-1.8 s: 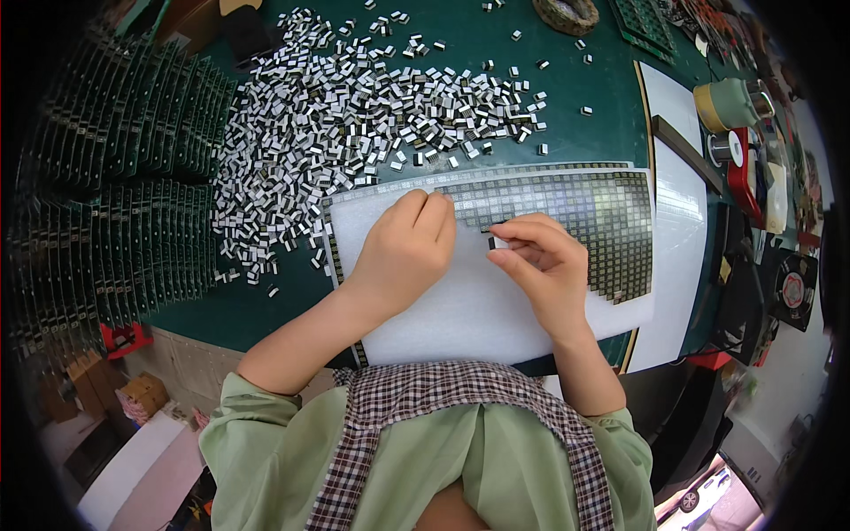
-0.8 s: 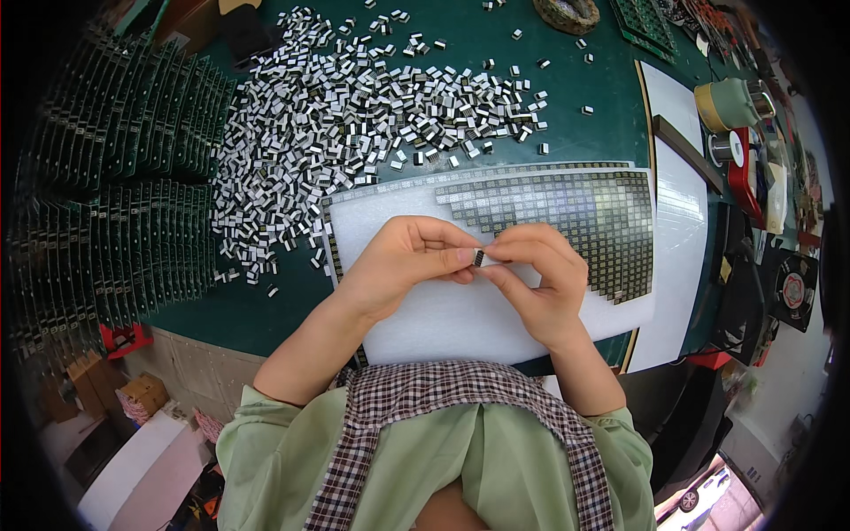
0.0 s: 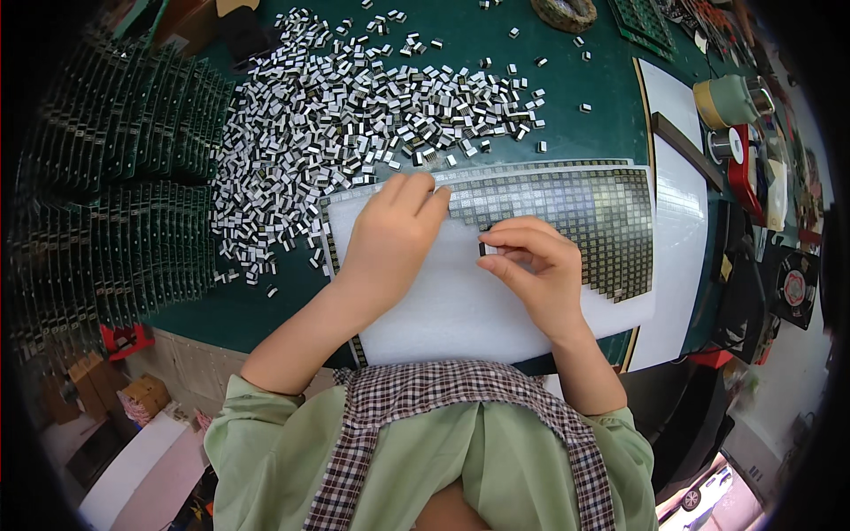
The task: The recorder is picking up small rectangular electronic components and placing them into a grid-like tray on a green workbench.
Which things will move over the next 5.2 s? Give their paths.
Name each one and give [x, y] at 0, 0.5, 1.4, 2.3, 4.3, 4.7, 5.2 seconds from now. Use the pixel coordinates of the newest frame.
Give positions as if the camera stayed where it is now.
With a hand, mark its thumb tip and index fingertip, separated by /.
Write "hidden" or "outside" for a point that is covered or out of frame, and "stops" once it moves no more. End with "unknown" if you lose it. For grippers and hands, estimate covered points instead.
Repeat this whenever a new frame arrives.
white and black foam strip: [487, 248] [491, 251] [481, 261] [496, 250] [431, 311] [448, 310] [493, 314]
small square electronic component: hidden [466, 230] [469, 257] hidden hidden hidden hidden
small square electronic component: hidden hidden hidden hidden hidden [447, 236] [484, 309]
left hand: [433, 215]/[444, 188] [452, 231]/[461, 222] [457, 259]/[465, 238] [470, 246]/[483, 242] [436, 229]/[453, 203] [437, 240]/[447, 225] [473, 303]/[489, 292]
right hand: [483, 260]/[484, 236] [488, 260]/[493, 238] [479, 266]/[484, 248] [493, 260]/[505, 227] [438, 320]/[439, 305] [447, 320]/[453, 303] [487, 320]/[498, 302]

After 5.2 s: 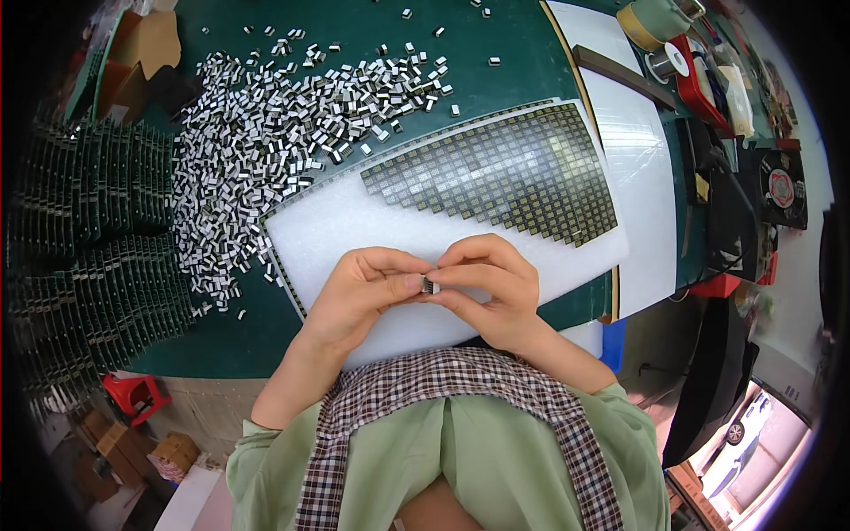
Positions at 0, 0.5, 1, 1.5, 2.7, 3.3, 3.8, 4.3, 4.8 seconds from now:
small square electronic component: [426, 284] [440, 296] hidden hidden hidden hidden hidden hidden hidden
left hand: [412, 280]/[428, 266] [426, 294]/[440, 276] [406, 279]/[412, 262] [595, 289]/[635, 275] [602, 295]/[629, 286] [643, 285]/[659, 276] stops
right hand: [433, 294]/[435, 272] [438, 306]/[444, 285] [452, 310]/[456, 284] [644, 326]/[629, 325] [650, 285]/[635, 280] [660, 282]/[643, 269] [665, 289]/[654, 268] [664, 279]/[649, 265] [663, 291]/[648, 278]

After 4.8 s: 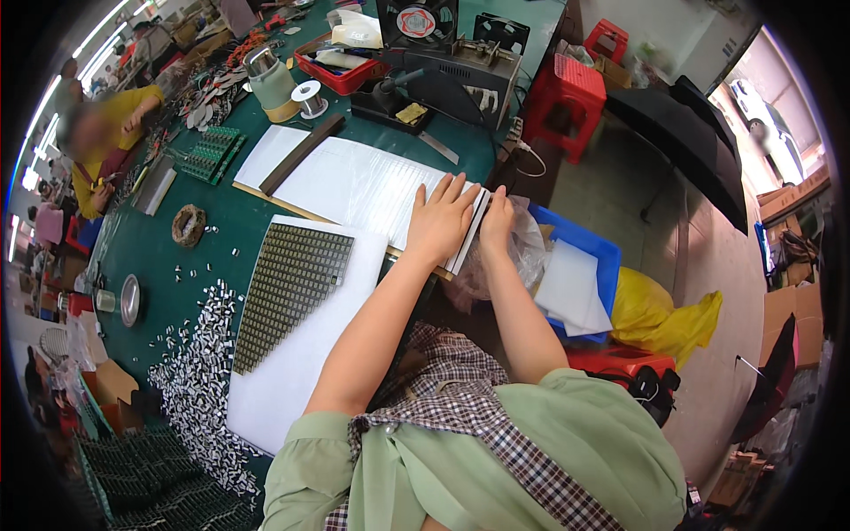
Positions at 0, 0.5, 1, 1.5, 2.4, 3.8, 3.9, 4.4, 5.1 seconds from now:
white and black foam strip: [470, 235] [465, 252] hidden hidden hidden [264, 381] [264, 378] [267, 385] [279, 383]
left hand: [467, 209]/[474, 186] [468, 206]/[473, 184] [469, 206]/[473, 185] [467, 207]/[473, 185] [451, 210]/[450, 186] [256, 395]/[262, 382] [256, 396]/[263, 383] [260, 396]/[266, 385] [276, 397]/[274, 385]
right hand: [502, 187]/[485, 198] [489, 185]/[489, 197] [489, 184]/[483, 197] [488, 185]/[479, 197] [525, 160]/[504, 169] [274, 399]/[251, 380] [274, 396]/[252, 378] [277, 400]/[254, 383] [287, 390]/[267, 384]

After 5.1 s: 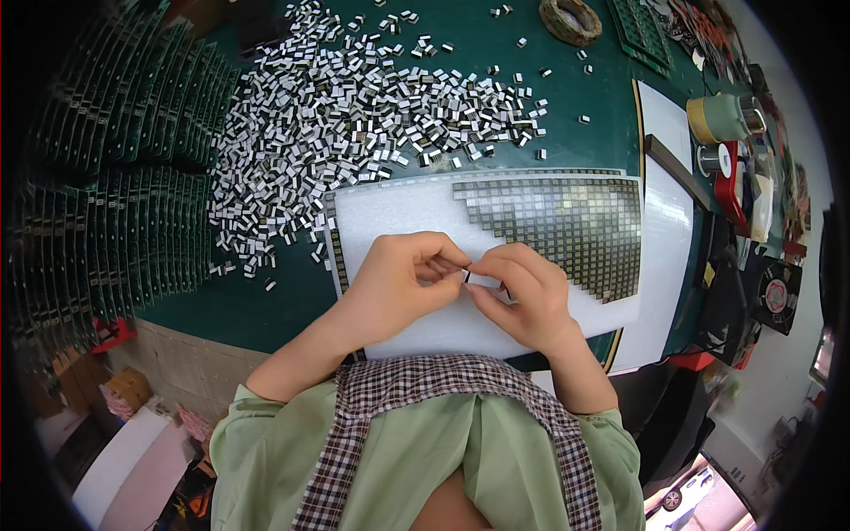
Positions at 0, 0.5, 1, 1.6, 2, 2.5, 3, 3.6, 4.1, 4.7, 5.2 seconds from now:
white and black foam strip: [483, 280] [497, 249] [512, 252] [503, 259] [500, 260] [509, 245] [507, 257] [506, 257] [518, 246] [509, 257] [503, 263]
small square electronic component: hidden hidden [470, 216] [485, 253] [482, 250] hidden hidden hidden hidden hidden hidden
left hand: [456, 277]/[465, 260] [445, 216]/[462, 183] [457, 218]/[463, 201] [474, 253]/[488, 240] [476, 255]/[485, 242] [445, 198]/[459, 181] [471, 239]/[486, 230] [482, 248]/[492, 239] [441, 215]/[445, 186] [482, 243]/[490, 236] [485, 253]/[495, 248]
right hand: [473, 287]/[476, 264] [490, 264]/[491, 240] [499, 259]/[508, 239] [494, 264]/[501, 247] [489, 264]/[495, 248] [492, 257]/[503, 233] [493, 262]/[507, 244] [493, 264]/[505, 246] [503, 254]/[510, 234] [495, 263]/[510, 244] [489, 270]/[506, 252]

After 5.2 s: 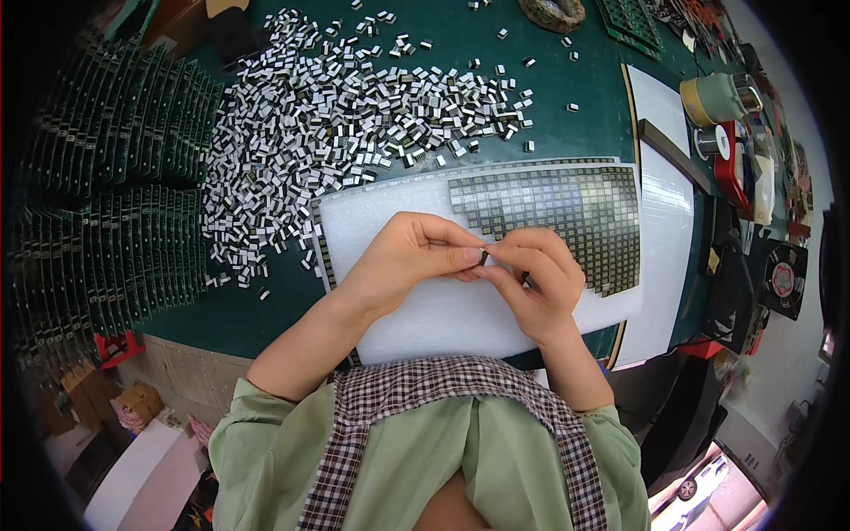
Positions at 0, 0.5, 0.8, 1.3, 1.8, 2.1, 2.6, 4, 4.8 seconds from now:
white and black foam strip: [493, 260] [484, 264] [502, 245] [496, 255] [493, 261] [491, 259] [487, 256] [495, 256] hidden
white and black foam strip: hidden hidden hidden [530, 274] [528, 273] [527, 272] [525, 271] [531, 270] [526, 252]
left hand: [474, 252]/[484, 246] [453, 259]/[464, 243] [445, 225]/[456, 193] [472, 245]/[481, 237] [477, 251]/[485, 247] [474, 255]/[480, 239] [448, 252]/[471, 227] [480, 246]/[490, 241] [411, 187]/[417, 145]
right hand: [480, 268]/[495, 249] [477, 270]/[484, 251] [486, 255]/[501, 230] [482, 264]/[499, 244] [477, 268]/[495, 250] [480, 262]/[490, 244] [486, 265]/[493, 245] [488, 266]/[497, 245] [495, 259]/[502, 209]

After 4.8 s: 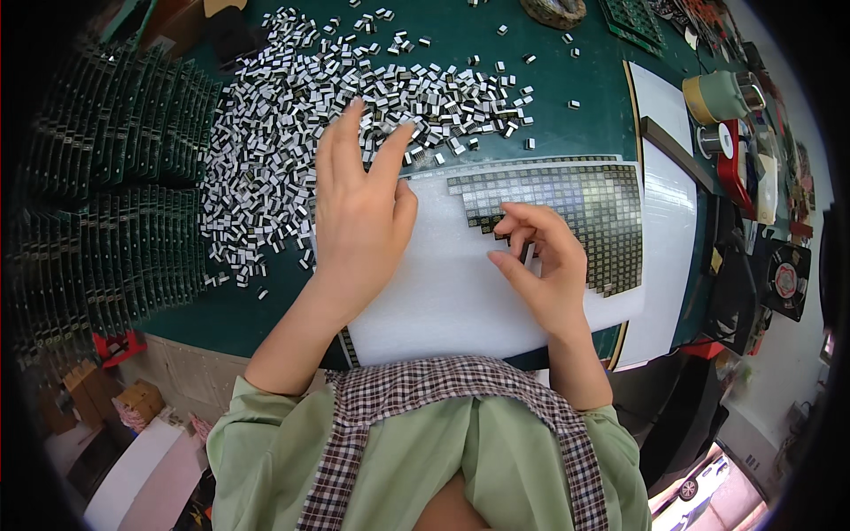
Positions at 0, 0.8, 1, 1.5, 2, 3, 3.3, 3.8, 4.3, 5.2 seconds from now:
white and black foam strip: [525, 252] [493, 257] [491, 285] [499, 256] [515, 239] [499, 261] [499, 261] [495, 259] [510, 246] [503, 256]
left hand: [407, 187]/[412, 143] [484, 276]/[494, 217] [475, 291]/[494, 231] [457, 240]/[466, 189] [435, 202]/[448, 173] [472, 254]/[486, 243] [475, 256]/[485, 244] [477, 255]/[483, 240] [425, 193]/[438, 159] [480, 246]/[491, 236]
right hand: [493, 259]/[500, 209] [504, 283]/[499, 246] [494, 292]/[494, 264] [490, 273]/[494, 250] [508, 253]/[511, 229] [489, 269]/[501, 252] [489, 270]/[500, 253] [488, 264]/[496, 250] [495, 258]/[505, 235] [493, 263]/[508, 246]

